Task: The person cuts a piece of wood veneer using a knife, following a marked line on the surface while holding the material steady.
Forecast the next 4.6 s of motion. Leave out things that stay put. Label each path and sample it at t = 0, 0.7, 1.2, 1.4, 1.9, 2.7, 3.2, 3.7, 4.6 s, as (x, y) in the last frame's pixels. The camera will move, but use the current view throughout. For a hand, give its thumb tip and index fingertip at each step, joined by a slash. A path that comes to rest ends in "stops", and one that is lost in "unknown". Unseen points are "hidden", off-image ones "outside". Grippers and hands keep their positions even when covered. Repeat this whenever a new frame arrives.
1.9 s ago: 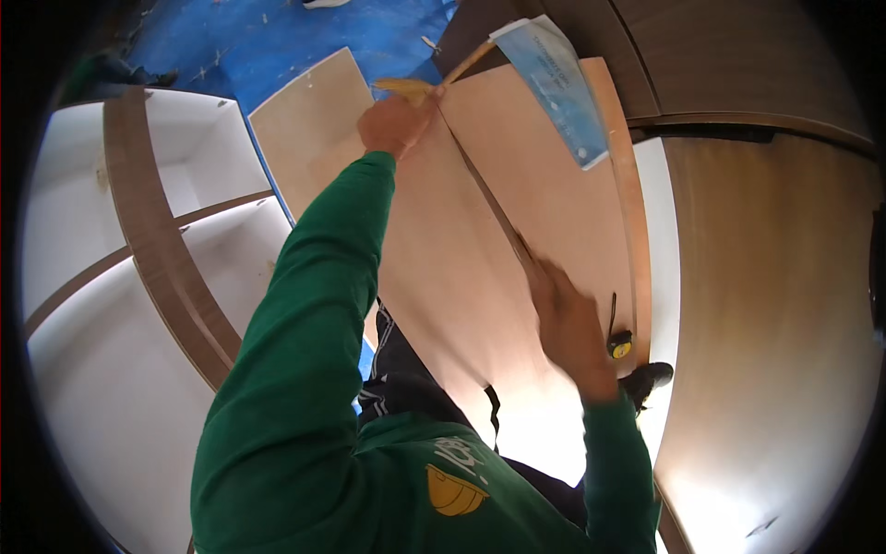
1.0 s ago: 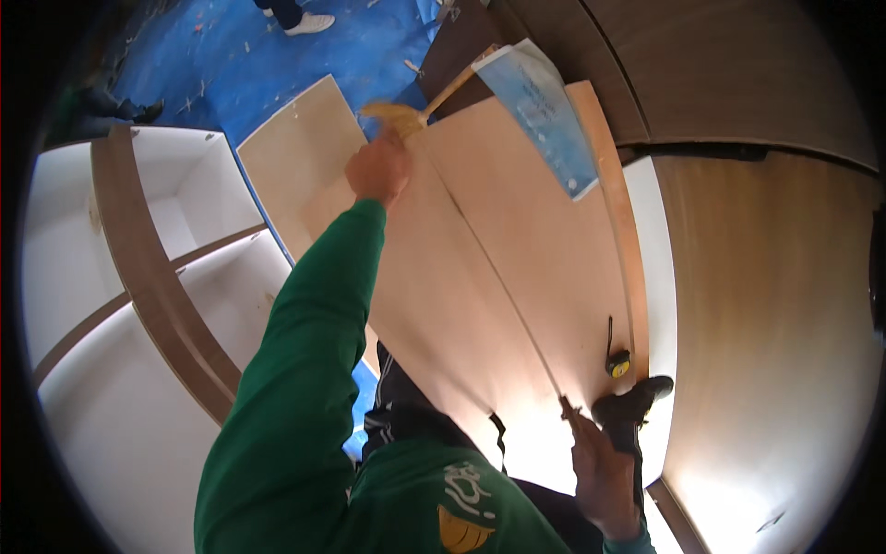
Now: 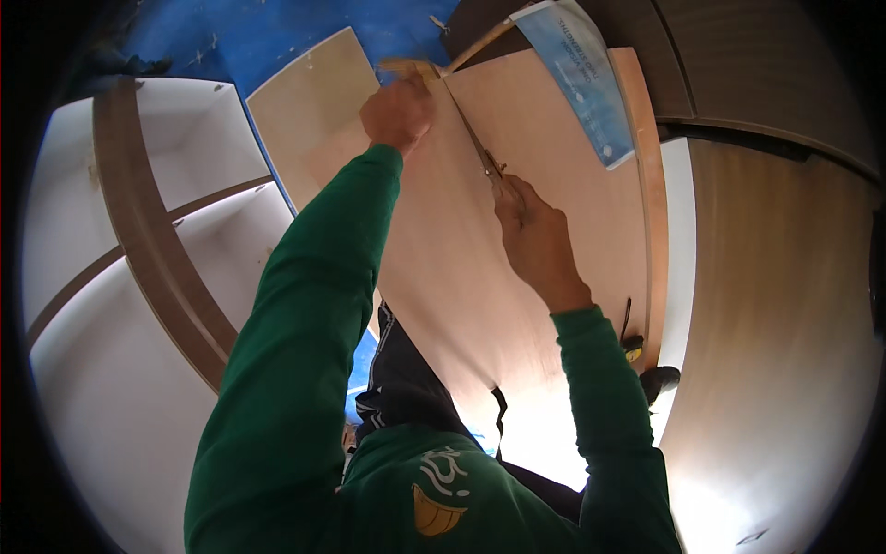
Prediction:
wooden-handled hand saw: (490, 165) (483, 151) (586, 372) (501, 190) (580, 372) (530, 247) (579, 380) (520, 232) (508, 202)
right hand: (504, 211)/(512, 186) (499, 198)/(508, 180) (586, 417)/(596, 379) (517, 243)/(523, 225) (580, 417)/(587, 383) (536, 286)/(543, 255) (582, 419)/(587, 385) (530, 283)/(540, 258) (567, 359)/(604, 318)

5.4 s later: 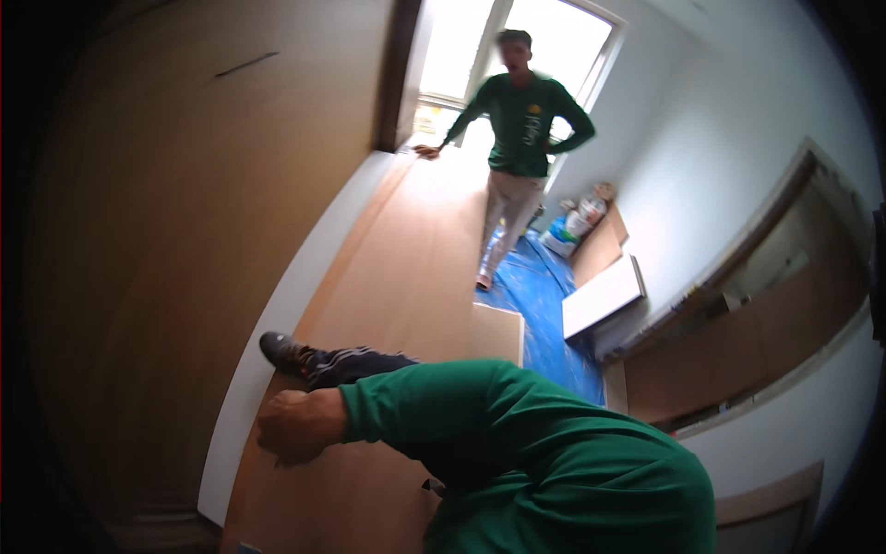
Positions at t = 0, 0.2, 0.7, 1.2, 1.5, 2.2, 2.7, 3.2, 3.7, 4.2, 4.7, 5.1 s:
left hand: (326, 534)/(303, 551) (321, 517)/(294, 532) outside outside outside outside outside outside outside stops
right hand: (293, 466)/(291, 444) (288, 457)/(291, 442) (292, 440)/(282, 431) (293, 445)/(264, 434) (290, 450)/(258, 440) (294, 443)/(266, 438) (295, 434)/(269, 434) (311, 472)/(288, 457) (303, 469)/(298, 448) (296, 465)/(302, 445) (277, 514)/(267, 517) (258, 463)/(247, 522)

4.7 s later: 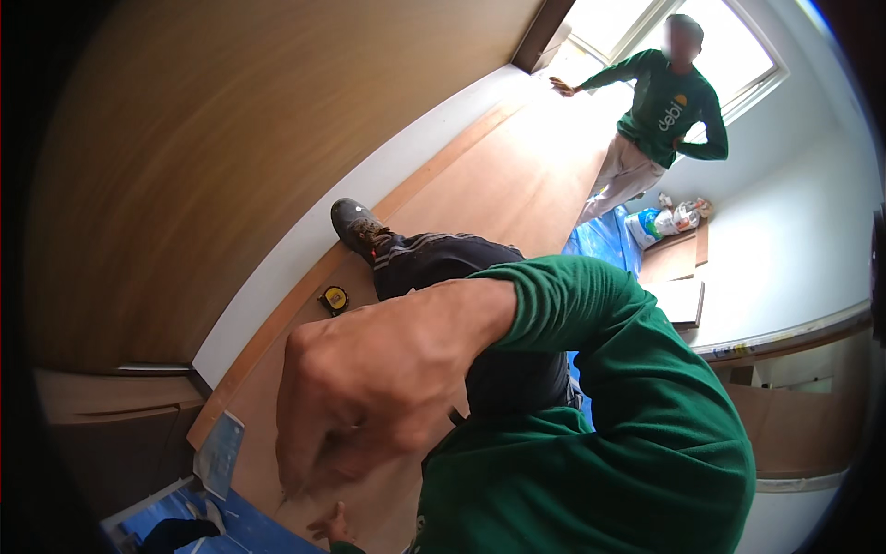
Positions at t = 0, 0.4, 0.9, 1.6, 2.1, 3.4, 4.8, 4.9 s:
right hand: (342, 484)/(317, 477) (492, 534)/outside (574, 501)/outside (431, 521)/(331, 532) (400, 489)/(334, 463) (371, 373)/(371, 345) (370, 370)/(379, 345) (367, 370)/(369, 343)

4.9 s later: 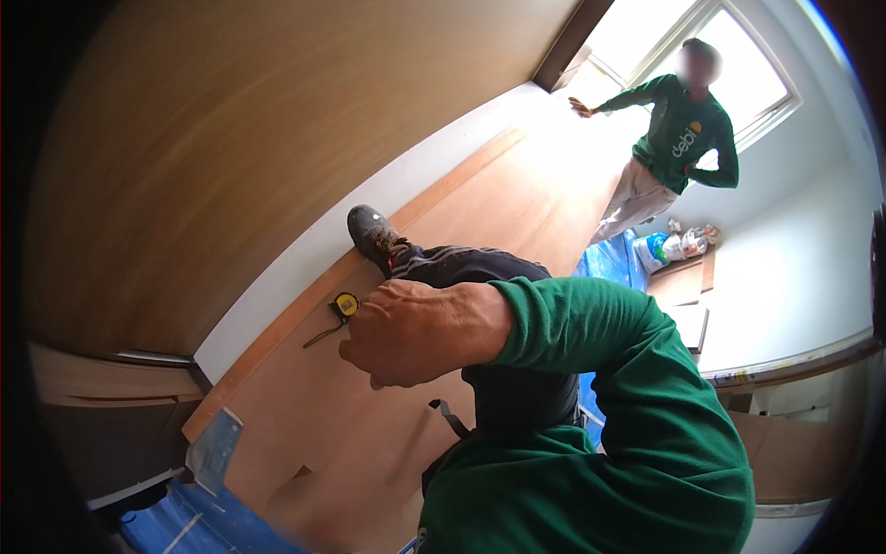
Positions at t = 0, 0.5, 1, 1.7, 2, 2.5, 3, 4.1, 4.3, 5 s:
left hand: (335, 510)/(297, 531) (335, 509)/(298, 531) (339, 526)/(325, 512) (305, 502)/(298, 522) stops
right hand: (383, 382)/(386, 354) (381, 379)/(391, 356) (389, 373)/(386, 348) (422, 339)/(385, 315) (403, 376)/(372, 348) (299, 420)/(277, 399) (306, 435)/(286, 415) (295, 485)/(289, 475) (307, 472)/(302, 460) (306, 478)/(298, 469)

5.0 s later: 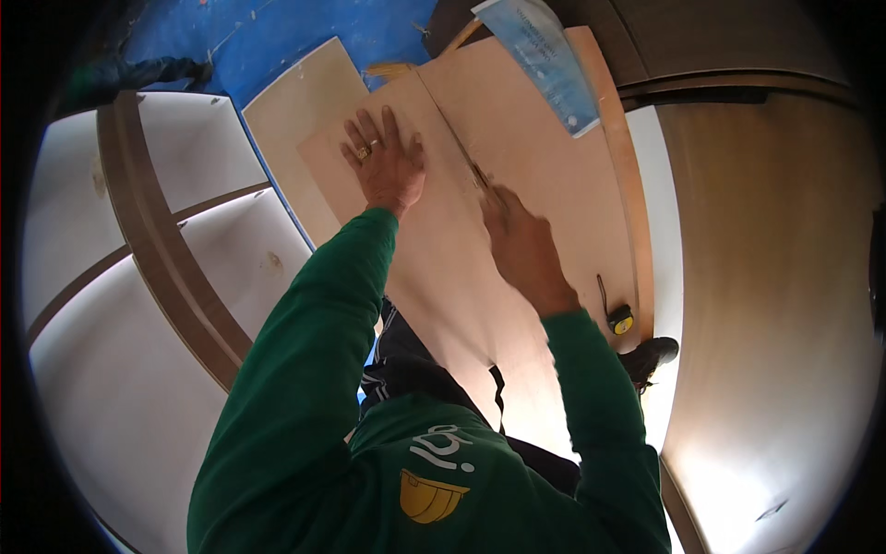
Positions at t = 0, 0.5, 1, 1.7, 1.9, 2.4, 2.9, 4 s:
wooden-handled hand saw: (480, 179) (496, 226) (574, 344) (571, 350) (506, 238) (573, 351) (494, 201) (555, 312)
right hand: (498, 224)/(505, 205) (515, 269)/(522, 245) (581, 377)/(584, 351) (579, 384)/(584, 348) (515, 264)/(521, 238) (582, 388)/(584, 357) (509, 248)/(515, 230) (554, 326)/(553, 296)

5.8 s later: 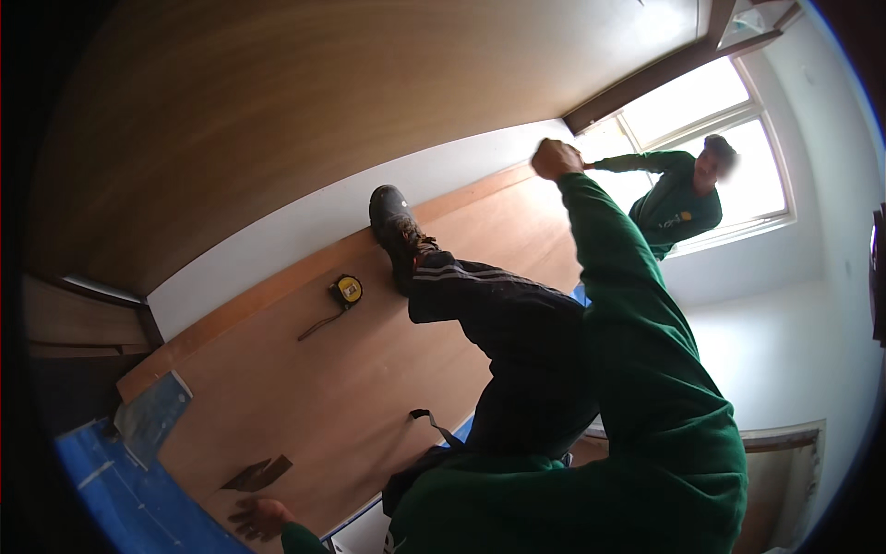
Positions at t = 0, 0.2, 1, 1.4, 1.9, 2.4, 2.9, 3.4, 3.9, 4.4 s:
wooden-handled hand saw: (260, 475) (260, 475) (270, 433) (279, 406) (274, 409) (387, 379) (353, 373) (267, 410) (348, 375) (383, 372)
left hand: (241, 499)/(230, 516) (256, 511)/(235, 515) (220, 503)/(219, 517) stops
right hand: (541, 157)/(543, 158) (551, 164)/(554, 152) (258, 488)/(256, 465) (271, 470)/(268, 454) (275, 467)/(270, 452) (361, 458)/(341, 442) (339, 444)/(320, 430) (269, 463)/(263, 449) (333, 450)/(321, 440) (364, 448)/(339, 434)

